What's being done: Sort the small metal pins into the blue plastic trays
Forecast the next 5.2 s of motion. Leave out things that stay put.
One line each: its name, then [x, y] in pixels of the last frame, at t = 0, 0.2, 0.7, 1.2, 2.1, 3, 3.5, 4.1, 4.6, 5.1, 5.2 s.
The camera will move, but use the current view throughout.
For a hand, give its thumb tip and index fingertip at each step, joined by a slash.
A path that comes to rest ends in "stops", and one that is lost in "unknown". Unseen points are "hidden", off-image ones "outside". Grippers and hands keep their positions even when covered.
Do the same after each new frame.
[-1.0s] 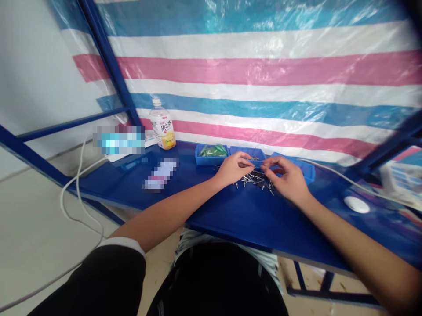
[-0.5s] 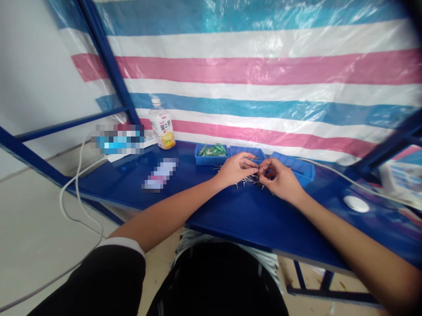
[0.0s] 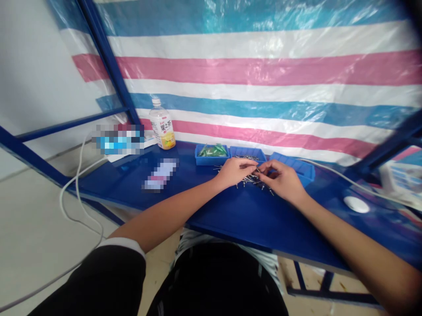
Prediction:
small metal pin: [257, 168] [255, 167] [255, 164] [255, 168] [264, 157] hidden hidden hidden hidden hidden hidden
left hand: [255, 168]/[259, 166] [255, 168]/[254, 165] [255, 171]/[250, 165] [253, 172]/[252, 165] [258, 183]/[262, 177] [248, 171]/[255, 169] [250, 172]/[256, 170] [255, 174]/[257, 174] [260, 173]/[261, 173] [253, 171]/[261, 164] [255, 170]/[263, 165]
right hand: [257, 173]/[259, 171] [257, 173]/[257, 170] [264, 173]/[254, 167] [257, 174]/[255, 173] [264, 160]/[261, 166] [260, 176]/[254, 174] [262, 175]/[257, 174] stops

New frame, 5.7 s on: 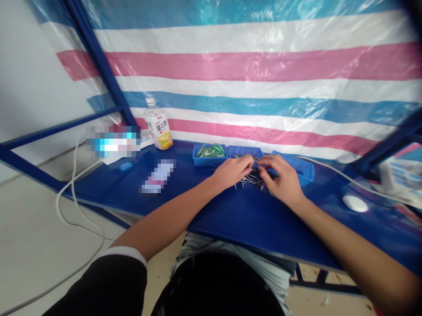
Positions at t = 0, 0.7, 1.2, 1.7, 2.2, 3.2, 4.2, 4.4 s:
small metal pin: [255, 162] [256, 169] [261, 168] [258, 169] [253, 161] hidden hidden hidden
left hand: [250, 169]/[251, 168] [250, 173]/[252, 173] [254, 173]/[260, 163] [255, 170]/[261, 165] [253, 172]/[249, 161] [253, 174]/[258, 158] [244, 169]/[252, 157] [244, 169]/[252, 157]
right hand: [262, 170]/[257, 165] [257, 177]/[256, 176] [259, 175]/[261, 165] [256, 175]/[258, 171] [259, 172]/[257, 162] [256, 177]/[253, 177] [260, 174]/[253, 172] [258, 175]/[252, 174]

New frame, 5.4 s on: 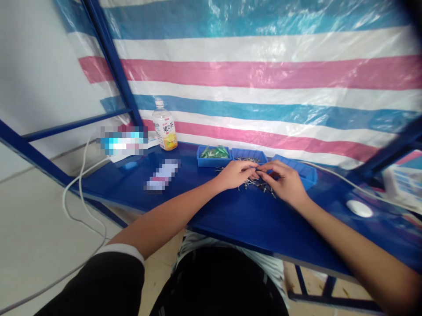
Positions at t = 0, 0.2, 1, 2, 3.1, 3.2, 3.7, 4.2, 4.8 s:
small metal pin: [257, 169] [257, 168] [254, 168] [259, 167] [256, 169] [256, 169] [260, 163] [275, 164] hidden
left hand: [255, 170]/[261, 167] [255, 170]/[260, 167] [253, 177]/[255, 164] [259, 174]/[259, 165] [255, 175]/[252, 166] stops
right hand: [262, 173]/[258, 171] [261, 174]/[258, 172] [258, 176]/[254, 172] [262, 176]/[258, 169] [257, 175]/[257, 174] [256, 176]/[257, 174] [268, 167]/[265, 167] [278, 168]/[274, 164] [262, 178]/[254, 177]

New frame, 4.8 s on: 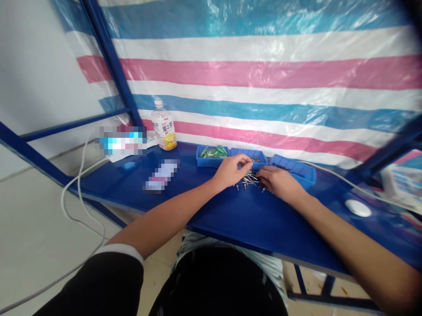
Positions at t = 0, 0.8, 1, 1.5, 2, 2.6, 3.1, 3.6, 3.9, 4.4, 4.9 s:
right hand: [261, 178]/[253, 177] [264, 175]/[258, 173] [265, 172]/[260, 170] [261, 172]/[264, 169] [261, 172]/[263, 170] [261, 177]/[257, 165] [257, 174]/[260, 174] [257, 176]/[255, 174] [255, 183]/[249, 179] [261, 176]/[256, 175] [259, 176]/[257, 170]

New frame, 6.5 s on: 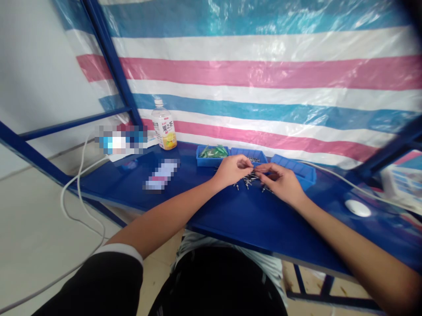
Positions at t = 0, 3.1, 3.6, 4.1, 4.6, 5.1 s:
white wireless earbud: hidden [200, 201] [195, 179] stops
small metal pin: [255, 168] [264, 169] [262, 167] [258, 164] [259, 167] [262, 168]
left hand: [252, 170]/[252, 167] [193, 197]/[197, 195] [231, 175]/[233, 171] [261, 166]/[260, 167] [259, 170]/[259, 170] [261, 167]/[258, 165]
right hand: [257, 174]/[257, 169] [266, 170]/[265, 172] [264, 167]/[263, 169] [261, 171]/[262, 174] [263, 169]/[261, 165] [261, 171]/[262, 171]

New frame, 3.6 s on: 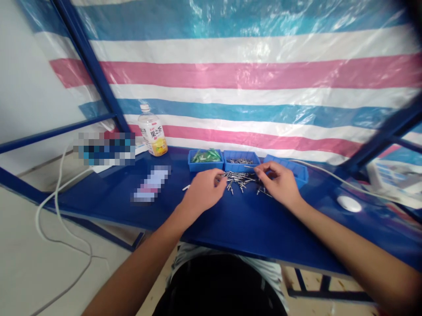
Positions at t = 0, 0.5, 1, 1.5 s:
left hand: [224, 180]/[226, 176] [254, 170]/[253, 170] [252, 173]/[253, 173] [254, 170]/[252, 169]

